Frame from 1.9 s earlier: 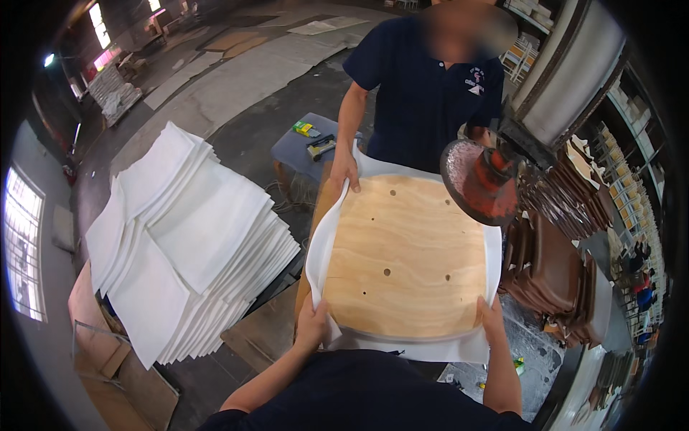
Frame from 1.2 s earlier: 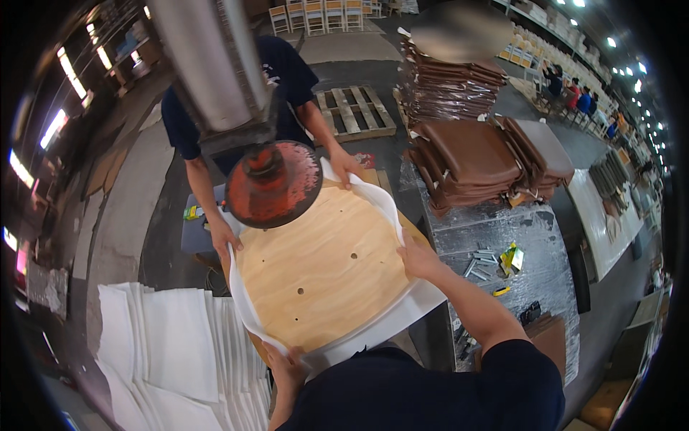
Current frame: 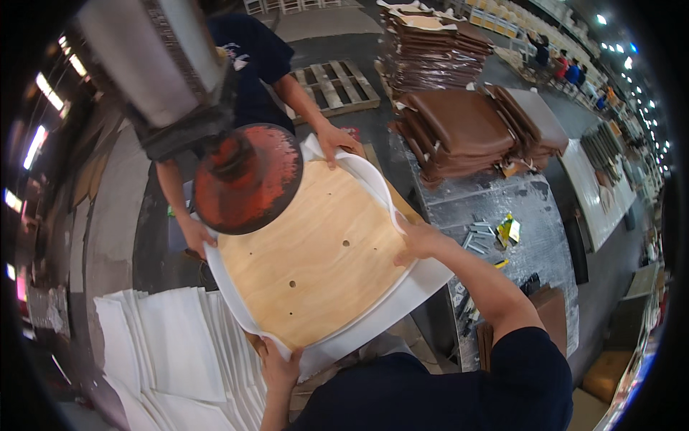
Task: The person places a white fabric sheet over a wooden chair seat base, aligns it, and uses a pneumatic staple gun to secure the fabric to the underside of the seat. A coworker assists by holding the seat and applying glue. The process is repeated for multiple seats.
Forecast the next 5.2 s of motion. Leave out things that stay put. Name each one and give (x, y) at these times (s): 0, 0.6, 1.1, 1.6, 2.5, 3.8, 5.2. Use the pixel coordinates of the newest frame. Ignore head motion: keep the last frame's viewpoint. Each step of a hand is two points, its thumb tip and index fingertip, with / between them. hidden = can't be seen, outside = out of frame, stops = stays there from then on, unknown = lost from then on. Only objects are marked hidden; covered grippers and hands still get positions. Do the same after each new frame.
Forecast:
left hand: (298, 348)/(261, 334) (253, 348)/(253, 337) (268, 356)/(270, 351) (245, 324)/(253, 335) (253, 323)/(249, 322) (247, 320)/(240, 312) (246, 322)/(240, 313)
right hand: (397, 265)/(399, 211) (400, 211)/(399, 211) (409, 233)/(412, 235) (395, 215)/(401, 220) (399, 220)/(401, 217) (404, 220)/(407, 218) (404, 223)/(407, 220)

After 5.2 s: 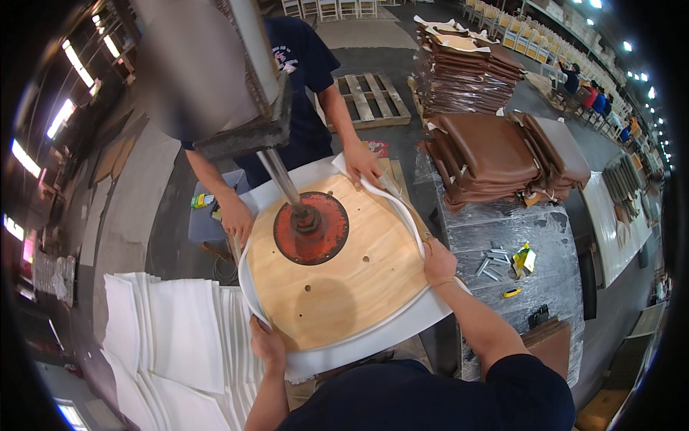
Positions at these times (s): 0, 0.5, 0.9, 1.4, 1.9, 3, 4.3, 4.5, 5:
left hand: (260, 321)/(255, 312) (260, 321)/(256, 314) (263, 319)/(258, 314) (260, 320)/(261, 318) (275, 328)/(265, 324) (291, 343)/(283, 338) (276, 330)/(274, 329) (306, 305)/(307, 292) (314, 317)/(310, 293)
right hand: (424, 242)/(427, 239) (424, 242)/(426, 240) (423, 243)/(426, 239) (427, 239)/(428, 243) (405, 246)/(406, 244) (288, 336)/(294, 338) (337, 307)/(336, 300) (362, 262)/(359, 244) (369, 289)/(363, 265)

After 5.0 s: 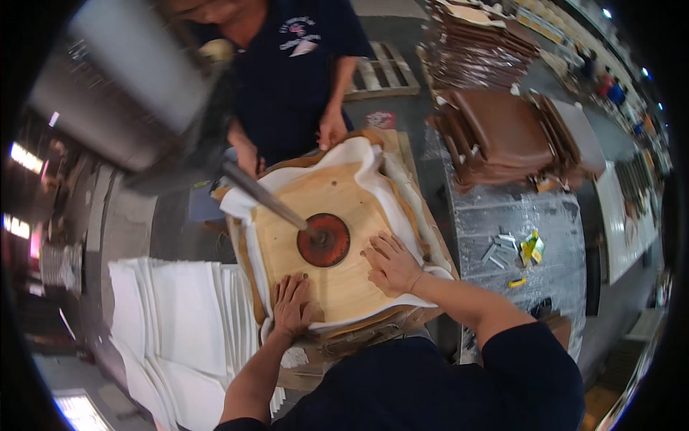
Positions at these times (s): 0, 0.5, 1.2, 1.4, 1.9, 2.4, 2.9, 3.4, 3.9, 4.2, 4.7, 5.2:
silver pneumatic staple gun: (483, 317) (483, 317) (483, 317) (483, 317) (483, 317) (483, 317) (483, 317) (483, 317) (483, 317) (483, 317) (482, 317) (501, 318)
left hand: (313, 302)/(309, 277) (279, 313)/(267, 306) (254, 336)/(259, 340) (297, 353)/(307, 356) (313, 330)/(330, 335) (310, 323)/(331, 339) (303, 326)/(320, 341) (327, 319)/(349, 336) (320, 316)/(332, 335) (314, 312)/(328, 329) (333, 319)/(339, 330) (465, 311)/(465, 321)
right hand: (371, 276)/(366, 250) (327, 281)/(327, 266) (303, 281)/(304, 289) (383, 322)/(382, 328) (385, 299)/(376, 315) (378, 297)/(376, 326) (385, 303)/(385, 327) (408, 283)/(405, 311) (416, 284)/(405, 304) (461, 321)/(456, 323) (481, 317)/(488, 319) (505, 315)/(503, 310)

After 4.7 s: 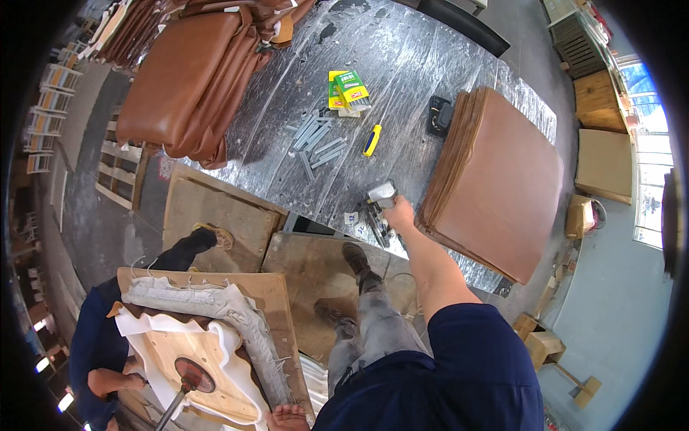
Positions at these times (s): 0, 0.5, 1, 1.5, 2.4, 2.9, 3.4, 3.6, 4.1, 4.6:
silver pneumatic staple gun: (381, 209) (352, 273) (332, 367) (334, 320) (341, 279) (342, 276) (333, 283) (336, 302) (339, 352) (357, 360)
strip of metal staples: (307, 166) (307, 166) (307, 166) (307, 166) (310, 166) (330, 159) (322, 261) (322, 313) (307, 366) hidden
left hand: (266, 404)/(280, 403) (313, 304)/(336, 293) (342, 388)/(340, 361) (342, 338)/(347, 315) (361, 295)/(360, 272) (360, 291)/(358, 267) (349, 286)/(344, 259) (351, 301)/(344, 271) (359, 350)/(349, 317) (374, 384)/(366, 345)
right hand: (381, 209)/(391, 197) (351, 263)/(351, 245) (328, 300)/(308, 322) (327, 254)/(320, 281) (316, 183)/(323, 182) (340, 170)/(345, 169) (362, 259)/(360, 255) (355, 305)/(355, 301) (349, 356)/(353, 351) (364, 307)/(357, 304)

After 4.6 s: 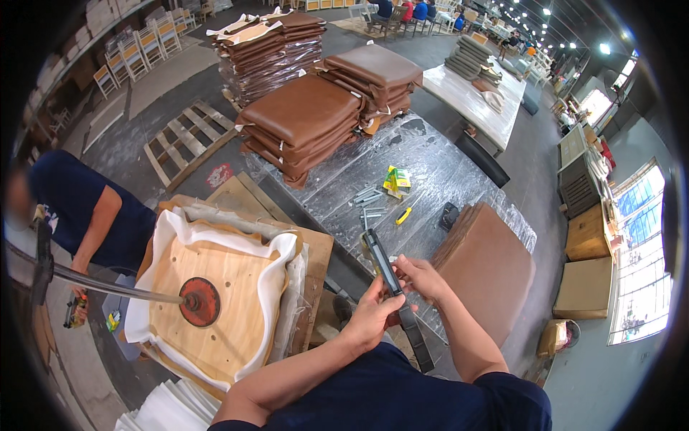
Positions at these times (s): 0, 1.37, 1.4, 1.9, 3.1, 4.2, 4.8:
silver pneumatic staple gun: (391, 282) (382, 278) (385, 279) (336, 286) (287, 275) (289, 273) (295, 285)
left hand: (403, 295)/(399, 272) (367, 314)/(362, 288) (371, 314)/(365, 286) (286, 298)/(272, 296) (283, 292)/(274, 294) (274, 290)/(273, 291) (278, 360)/(266, 356)
right hand: (399, 257)/(388, 267) (379, 289)/(369, 272) (385, 289)/(369, 274) (328, 301)/(320, 277) (278, 286)/(287, 278) (283, 290)/(281, 277) (289, 304)/(278, 278)

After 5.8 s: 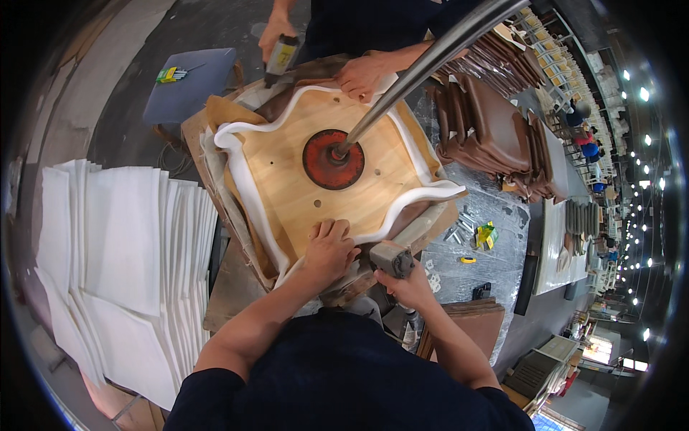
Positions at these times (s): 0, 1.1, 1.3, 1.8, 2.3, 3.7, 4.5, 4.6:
silver pneumatic staple gun: (392, 267) (386, 264) (393, 264) (431, 235) (431, 230) (423, 228) (421, 232) (419, 232)
left hand: (358, 254)/(348, 250) (353, 255)/(351, 250) (352, 251)/(349, 247) (393, 231)/(382, 220) (396, 223)/(387, 219) (393, 226)/(387, 226) (390, 231)/(383, 231) (389, 231)/(383, 231)
right hand: (375, 274)/(383, 248) (368, 269)/(377, 243) (378, 268)/(383, 252) (418, 237)/(421, 225) (419, 236)/(419, 215) (412, 237)/(411, 221) (408, 241)/(410, 233) (407, 241)/(410, 230)

